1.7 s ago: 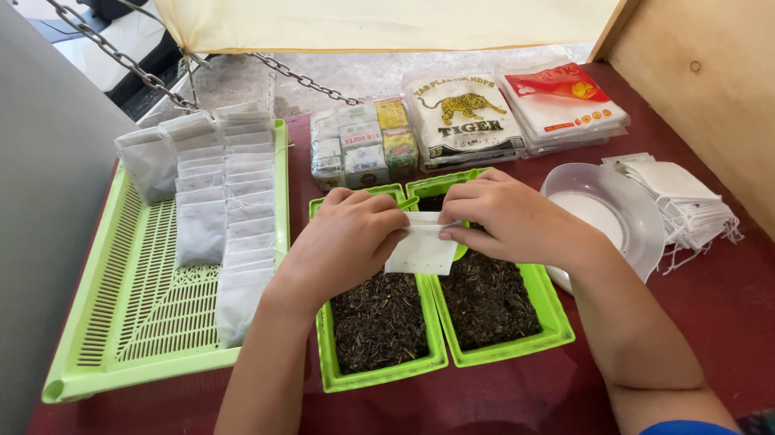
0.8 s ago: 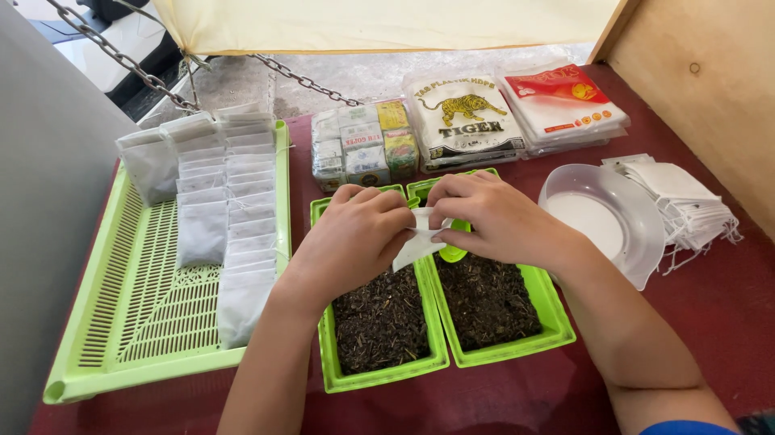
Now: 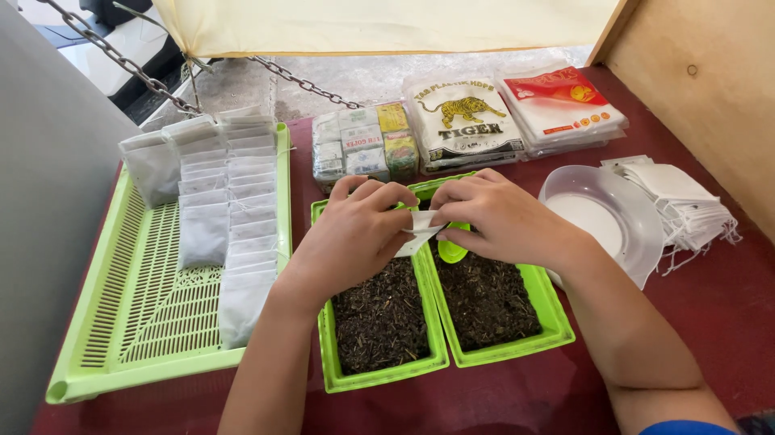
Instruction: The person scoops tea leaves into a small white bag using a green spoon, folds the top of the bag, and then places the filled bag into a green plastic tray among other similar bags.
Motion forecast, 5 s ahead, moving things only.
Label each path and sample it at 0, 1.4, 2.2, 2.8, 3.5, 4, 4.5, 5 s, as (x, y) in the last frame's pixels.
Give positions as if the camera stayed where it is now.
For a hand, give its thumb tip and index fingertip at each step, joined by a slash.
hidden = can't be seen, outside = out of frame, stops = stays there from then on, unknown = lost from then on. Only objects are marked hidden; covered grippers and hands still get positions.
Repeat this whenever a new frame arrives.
small white tea bag: (419, 232) (423, 214) (423, 203) (436, 223) (425, 210) stops
green plastic spoon: (457, 237) (457, 237) (457, 237) (457, 237) (457, 237) (464, 252) (466, 227) (478, 194)
left hand: (407, 233)/(401, 234) (410, 245)/(417, 192) (452, 238)/(411, 158) (442, 244)/(442, 177) (434, 227)/(429, 187) (437, 229)/(434, 192) stops
right hand: (441, 234)/(449, 228) (457, 213)/(472, 213) (433, 223)/(430, 218) (447, 226)/(441, 213) (486, 203)/(460, 190) (471, 221)/(460, 211) (470, 207)/(454, 201) (485, 188)/(484, 177)

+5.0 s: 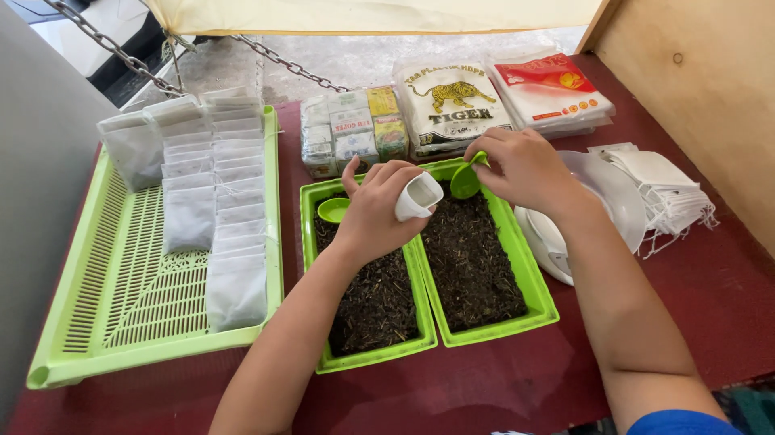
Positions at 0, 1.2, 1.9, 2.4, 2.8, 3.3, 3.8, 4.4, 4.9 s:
small white tea bag: (418, 197) (419, 200) (419, 199) (418, 207) (417, 209) (415, 214) (414, 210) (404, 194) (408, 196)
green plastic spoon: (469, 175) (481, 199) (490, 176) (484, 163) (478, 163) (471, 164) (462, 166) (496, 189) (466, 194)
left hand: (426, 211)/(423, 176) (425, 214)/(425, 182) (421, 221)/(421, 178) (427, 228)/(424, 182) (432, 230)/(424, 186) (440, 230)/(431, 189) (439, 225)/(431, 190) (429, 204)/(418, 185) (432, 210)/(420, 182)
right hand: (476, 173)/(474, 161) (490, 184)/(495, 182) (519, 147)/(513, 153) (513, 129)/(510, 135) (505, 134)/(499, 138) (492, 140)/(488, 141) (478, 165)/(476, 155) (506, 171)/(503, 170) (475, 176)/(475, 170)

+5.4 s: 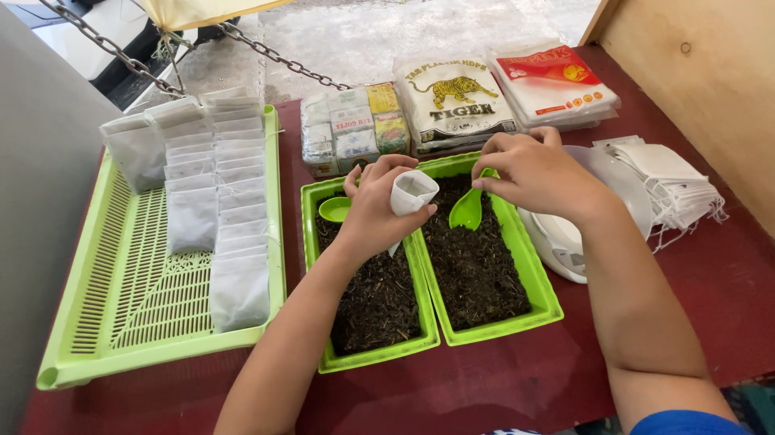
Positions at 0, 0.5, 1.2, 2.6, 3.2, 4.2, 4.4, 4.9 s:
small white tea bag: (411, 196) (412, 196) (414, 202) (393, 184) (394, 184) (411, 197) (414, 202) (410, 196)
green plastic spoon: (471, 201) (471, 205) (480, 153) (449, 176) (450, 195) (493, 150) (476, 146) (479, 131)
left hand: (434, 210)/(421, 184) (434, 212)/(422, 185) (437, 220)/(429, 195) (421, 191)/(405, 168) (423, 193)/(406, 169) (432, 214)/(426, 192) (434, 218)/(432, 194) (433, 212)/(427, 193)
right hand: (479, 185)/(480, 180) (479, 181)/(483, 180) (508, 121)/(506, 124) (462, 163)/(462, 155) (458, 175)/(459, 176) (528, 111)/(522, 116) (510, 116)/(509, 122) (519, 136)/(516, 128)

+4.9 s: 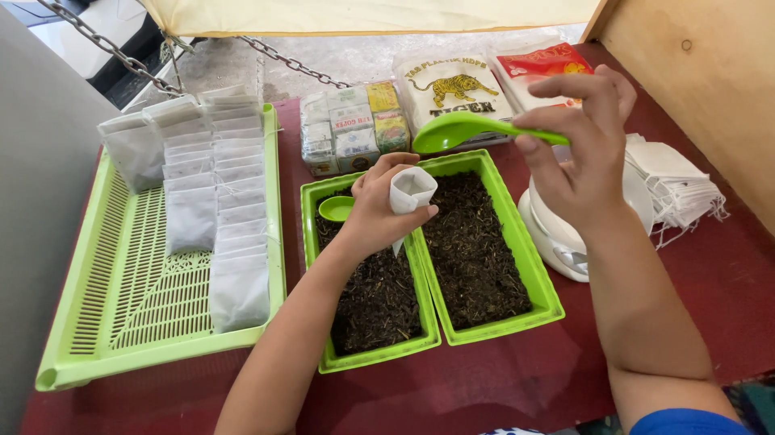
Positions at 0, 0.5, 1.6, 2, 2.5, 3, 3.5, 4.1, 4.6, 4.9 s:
green plastic spoon: (480, 128) (468, 157) (473, 174) (480, 166) (436, 165) (439, 181) (446, 184) (468, 176) (477, 138) (437, 152)
left hand: (434, 210)/(427, 191) (433, 204)/(420, 178) (432, 208)/(418, 181) (431, 208)/(419, 182) (431, 203)/(420, 179) (431, 203)/(418, 180) (431, 204)/(418, 180) (431, 203)/(416, 177) (429, 202)/(418, 178) (428, 202)/(418, 165)
right hand: (521, 133)/(518, 125) (481, 157)/(487, 149) (481, 152)/(489, 147) (495, 144)/(503, 140) (445, 165)/(446, 158) (443, 173)/(449, 164) (454, 173)/(457, 171) (486, 143)/(486, 148) (513, 114)/(508, 118) (471, 160)/(467, 145)

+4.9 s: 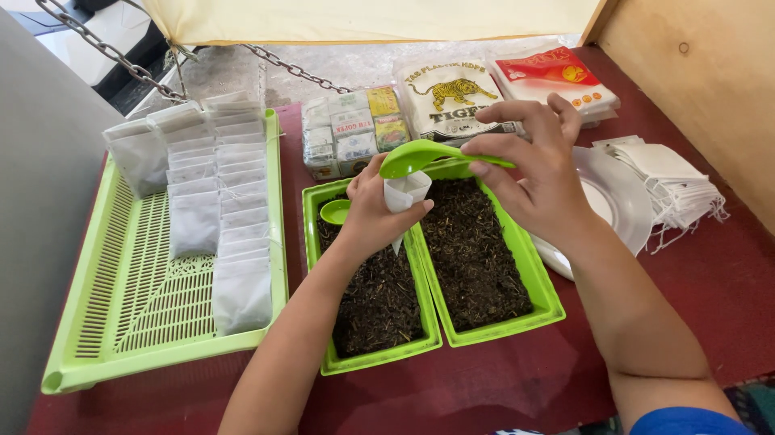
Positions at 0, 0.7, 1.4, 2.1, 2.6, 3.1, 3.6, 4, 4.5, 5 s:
small white tea bag: (406, 195) (388, 182) (390, 183) (393, 185) (407, 197) (392, 194) (389, 198) (388, 198) (391, 203) (411, 155)
green plastic spoon: (437, 153) (452, 204) (462, 186) (490, 154) (454, 147) (470, 138) (457, 182) (475, 189) (452, 185) (445, 199)
left hand: (429, 204)/(419, 168) (418, 187)/(399, 166) (419, 189)/(401, 165) (421, 192)/(403, 168) (431, 210)/(421, 175) (416, 186)/(411, 167) (394, 168)/(408, 161) (397, 170)/(408, 162) (393, 169)/(414, 163) (408, 171)/(404, 154)
right hand: (470, 162)/(466, 147) (464, 181)/(466, 179) (472, 169)/(472, 166) (524, 124)/(522, 125) (486, 136)/(487, 134) (499, 119)/(505, 120) (476, 154)/(481, 157) (488, 156)/(498, 157) (465, 150)/(488, 121) (419, 186)/(423, 178)

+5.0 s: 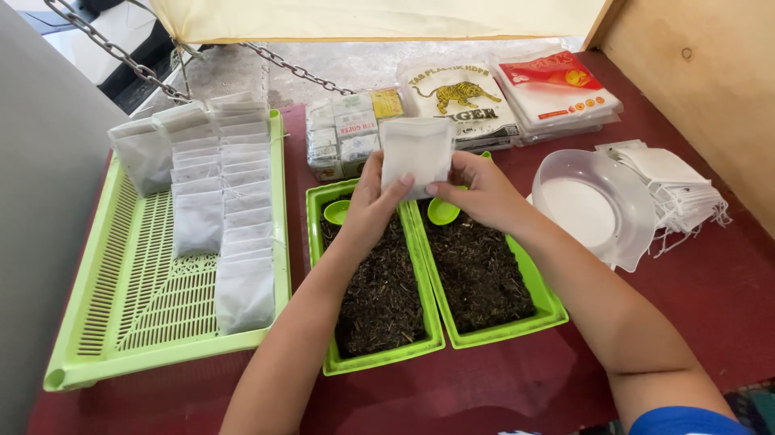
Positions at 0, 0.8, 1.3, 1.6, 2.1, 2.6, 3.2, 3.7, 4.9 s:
small white tea bag: (417, 157) (399, 157) (369, 144) (381, 148) (410, 169) (423, 159) (430, 161) (430, 156) (445, 165)
left hand: (414, 173)/(410, 157) (415, 191)/(402, 165) (386, 166)/(380, 153) (394, 168)/(386, 154) (420, 181)/(415, 171) (417, 184)/(412, 176) (423, 191)/(417, 183) (421, 190)/(418, 182) (431, 200)/(430, 192)
right hand: (424, 189)/(428, 180) (436, 164)/(431, 162) (441, 192)/(432, 165) (437, 194)/(431, 168) (429, 198)/(423, 186) (433, 184)/(430, 178) (430, 191)/(423, 179) (429, 187)/(425, 180) (452, 198)/(441, 188)

